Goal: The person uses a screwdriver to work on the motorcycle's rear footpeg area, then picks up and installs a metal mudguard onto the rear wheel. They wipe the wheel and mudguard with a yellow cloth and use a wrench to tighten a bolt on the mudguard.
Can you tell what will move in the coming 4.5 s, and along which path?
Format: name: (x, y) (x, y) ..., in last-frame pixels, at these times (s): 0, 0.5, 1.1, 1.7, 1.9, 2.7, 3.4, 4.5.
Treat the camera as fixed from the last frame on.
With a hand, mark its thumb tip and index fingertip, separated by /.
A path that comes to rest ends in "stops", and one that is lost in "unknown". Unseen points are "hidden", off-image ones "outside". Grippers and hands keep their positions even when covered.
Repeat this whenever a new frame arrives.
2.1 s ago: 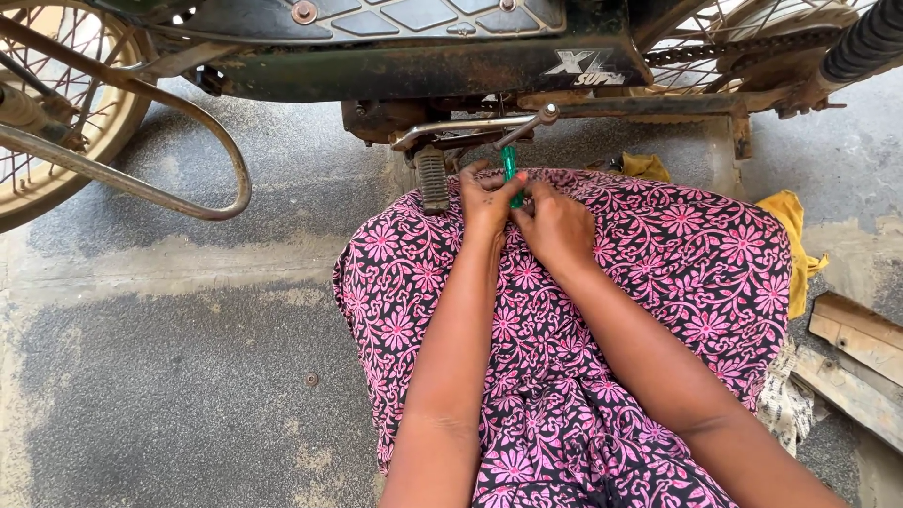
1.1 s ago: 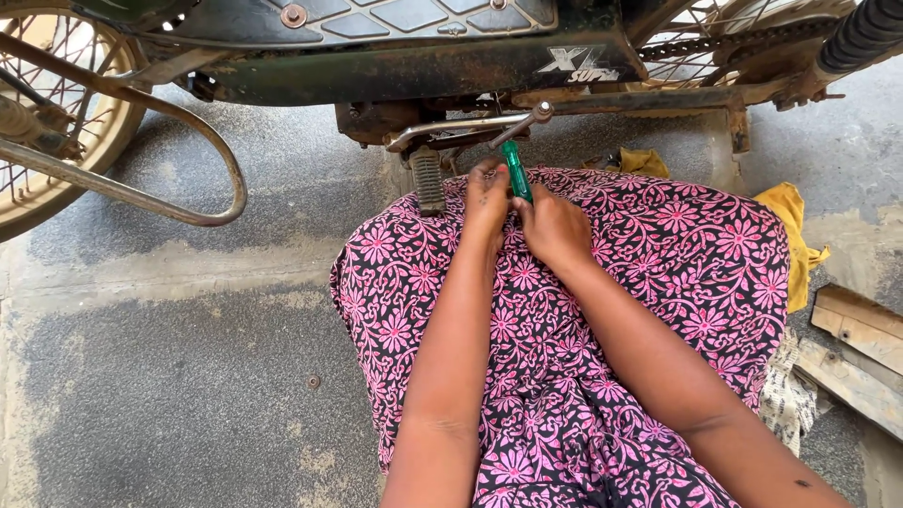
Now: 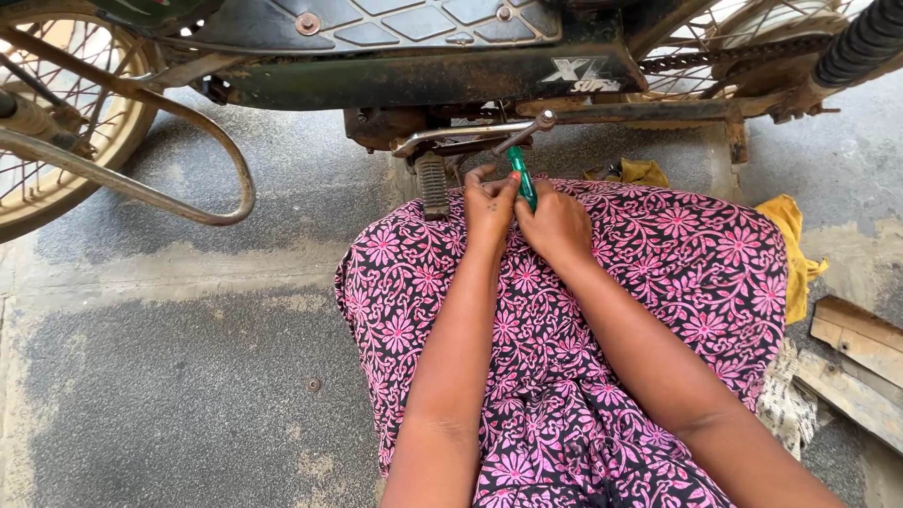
green-handled screwdriver: (522, 176) (518, 148) (516, 142) (520, 146) (522, 157) outside (775, 461) (734, 471)
left hand: (516, 175)/(493, 166) (491, 167)/(482, 163) (485, 163)/(487, 163) (485, 166)/(494, 168) (485, 166)/(496, 165) (503, 174)/(516, 174) (558, 189)/(563, 192) (603, 180)/(599, 181)
right hand: (520, 197)/(536, 194) (511, 151)/(521, 161) (528, 136)/(519, 176) (532, 133)/(518, 171) (536, 146)/(524, 181) outside (719, 448)/(727, 452) (720, 439)/(739, 445)

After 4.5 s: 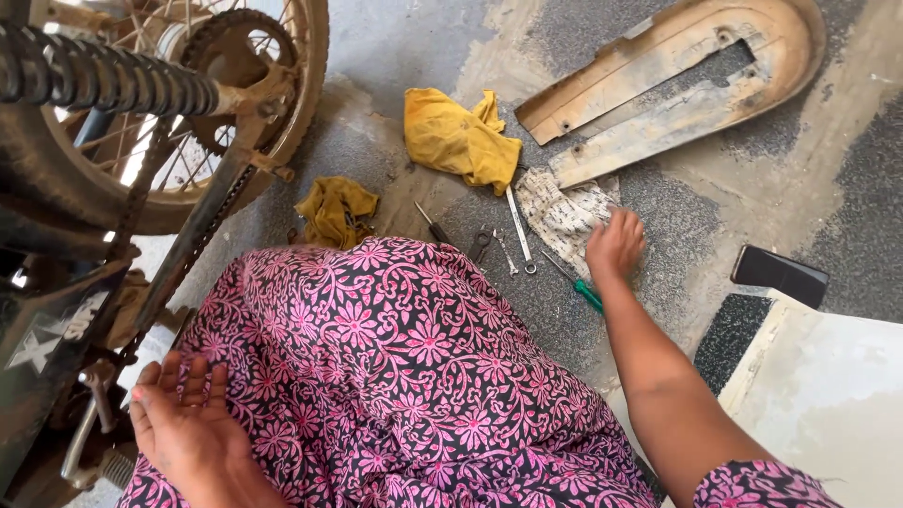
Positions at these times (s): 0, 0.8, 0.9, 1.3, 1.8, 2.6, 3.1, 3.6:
U-shaped metal chain guard: (677, 89) (661, 109) (656, 107) (652, 43) outside (308, 168) (28, 357) outside
left hand: (135, 388)/(157, 367) (154, 378)/(179, 357) (144, 384)/(171, 361) (114, 410)/(144, 379) (117, 377)/(152, 347) (330, 299)/(182, 271) (290, 271)/(100, 267) (254, 284)/(158, 281)
right hand: (597, 225)/(612, 209) (597, 204)/(593, 199) (607, 203)/(602, 202) (672, 53)/(671, 55) outside outside outside outside

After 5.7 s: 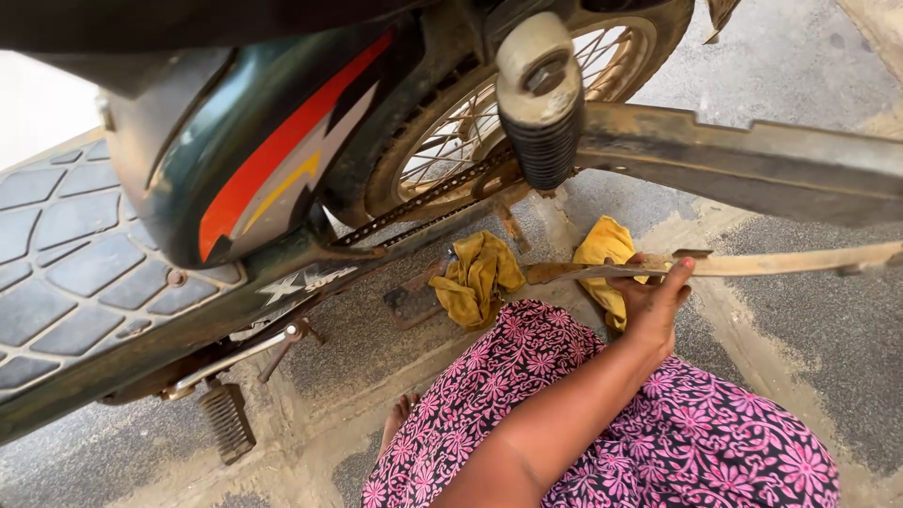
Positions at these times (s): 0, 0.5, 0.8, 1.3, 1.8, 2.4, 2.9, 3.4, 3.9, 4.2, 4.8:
U-shaped metal chain guard: (748, 176) (719, 129) (682, 119) (635, 136) (627, 142) (615, 153) (601, 152) (603, 152) (603, 150) (605, 149) (626, 137)
left hand: (690, 269)/(641, 256) (659, 231)/(618, 230) (643, 225)/(607, 219) (591, 234)/(563, 227) (574, 242)/(544, 226) (566, 245)/(534, 226) (561, 246)/(540, 231) (535, 261)/(501, 255) (522, 251)/(488, 246) (514, 237)/(483, 255) (517, 222)/(471, 248)

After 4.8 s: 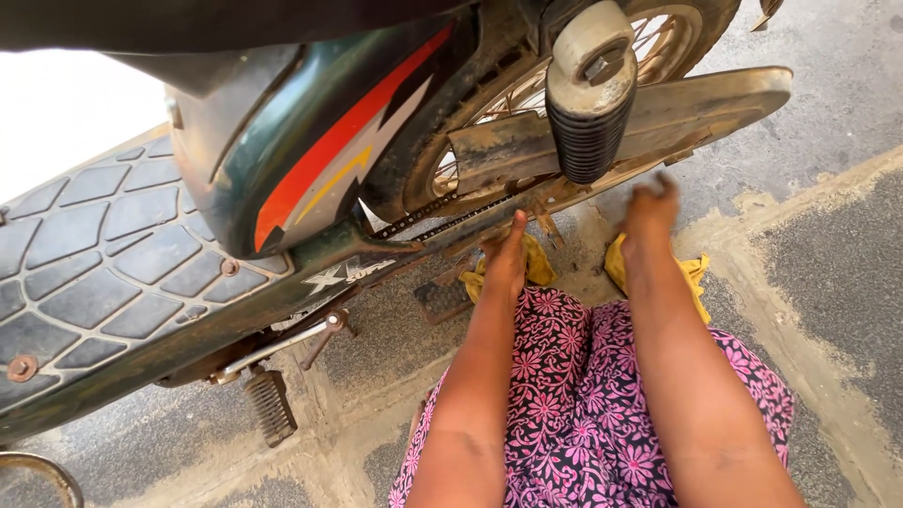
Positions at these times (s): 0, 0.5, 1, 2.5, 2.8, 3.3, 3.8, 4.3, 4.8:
U-shaped metal chain guard: (635, 130) (647, 123) (654, 125) (613, 152) (591, 159) (576, 159) (562, 172) (565, 166) (566, 166)
left hand: (523, 215)/(478, 241) (517, 232)/(508, 243) (509, 245)/(477, 244) (454, 223)/(470, 236) (447, 250)/(440, 239) (468, 284)/(446, 288) (483, 284)/(431, 289) (465, 281)/(422, 303) (463, 263)/(434, 277)
right hand: (633, 189)/(654, 173) (731, 107)/(708, 122) (743, 62)/(720, 101) (680, 61)/(753, 71) (680, 64)/(754, 71) (673, 52)/(746, 79) (657, 58)/(662, 65) (679, 67)/(636, 57) (681, 73)/(654, 63)

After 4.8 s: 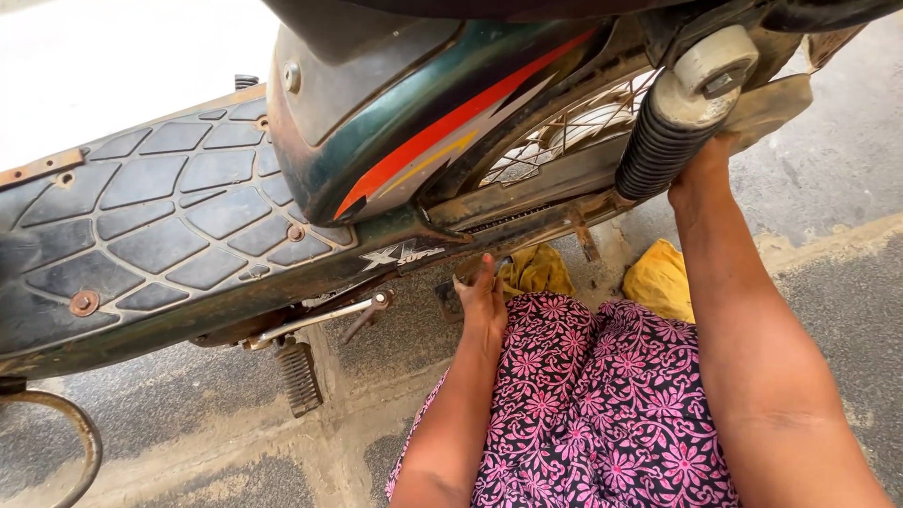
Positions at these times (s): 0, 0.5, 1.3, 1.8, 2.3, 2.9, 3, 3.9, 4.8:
U-shaped metal chain guard: (604, 181) (602, 177) (572, 168) (552, 171) (558, 167) (564, 175) (569, 172) (551, 180) (540, 196)
left hand: (491, 260)/(455, 273) (475, 259)/(441, 261) (476, 263)/(421, 270) (476, 261)/(422, 268) (475, 261)/(420, 268) (459, 259)/(408, 268) (457, 256)/(406, 269) (438, 251)/(388, 265) (428, 263)/(382, 273)
right hand: (725, 109)/(699, 97) (687, 106)/(664, 105) (789, 106)/(818, 97) (495, 219)/(497, 145) (502, 212)/(494, 159) (493, 225)/(480, 178) (489, 222)/(480, 178) (807, 151)/(783, 158) (730, 112)/(716, 112)

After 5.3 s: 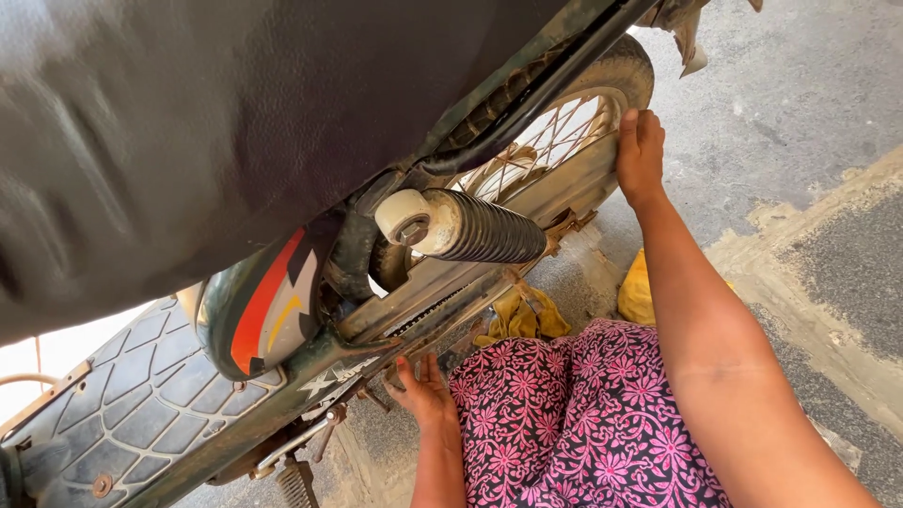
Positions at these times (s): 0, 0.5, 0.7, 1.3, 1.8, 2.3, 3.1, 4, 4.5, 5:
U-shaped metal chain guard: (483, 262) (483, 261) (476, 262) (472, 262) (478, 227) (488, 213) (485, 223) (474, 222) (484, 221) (488, 219)
left hand: (401, 358)/(385, 367) (386, 368)/(367, 385) (380, 367)/(364, 386) (376, 366)/(360, 386) (380, 354)/(369, 365) (379, 344)/(372, 349) (373, 355)/(373, 349) (365, 357)/(364, 360) (379, 364)/(376, 372) (375, 352)/(378, 358)
right hand: (631, 110)/(626, 125) (621, 117)/(614, 140) (614, 129)/(605, 141) (619, 139)/(618, 133) (644, 142)/(622, 154) (665, 153)/(640, 165) (659, 228)/(645, 230) (691, 240)/(679, 239) (575, 282)/(577, 269) (535, 295)/(538, 282)

